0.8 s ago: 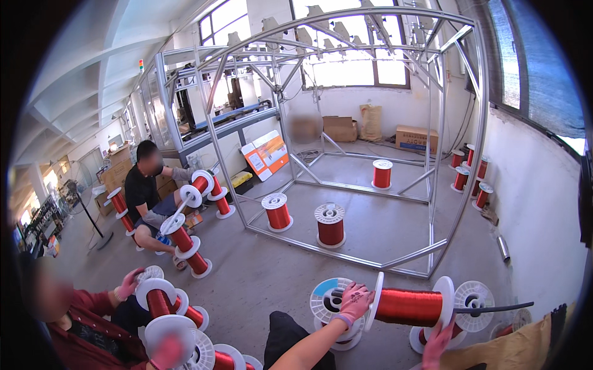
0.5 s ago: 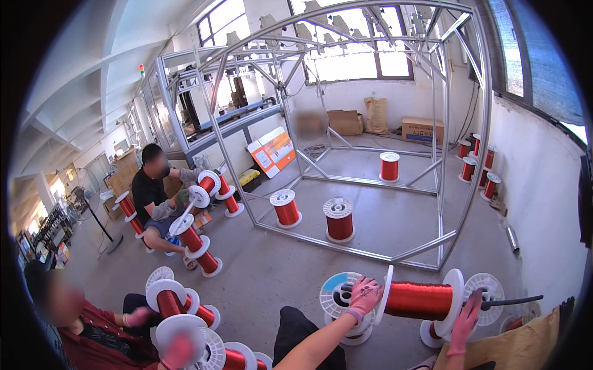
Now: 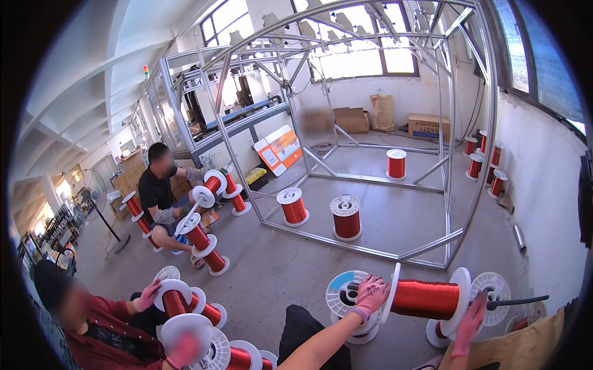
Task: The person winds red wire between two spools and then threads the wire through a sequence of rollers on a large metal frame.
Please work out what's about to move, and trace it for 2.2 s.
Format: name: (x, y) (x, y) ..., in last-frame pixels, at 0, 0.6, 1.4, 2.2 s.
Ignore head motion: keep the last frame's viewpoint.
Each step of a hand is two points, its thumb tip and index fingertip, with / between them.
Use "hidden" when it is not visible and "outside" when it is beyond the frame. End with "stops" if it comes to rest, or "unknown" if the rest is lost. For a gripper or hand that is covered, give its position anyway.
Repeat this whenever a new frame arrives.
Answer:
right hand: (470, 308)/(479, 299) (467, 297)/(478, 286) (466, 315)/(473, 308) (455, 317)/(463, 308)

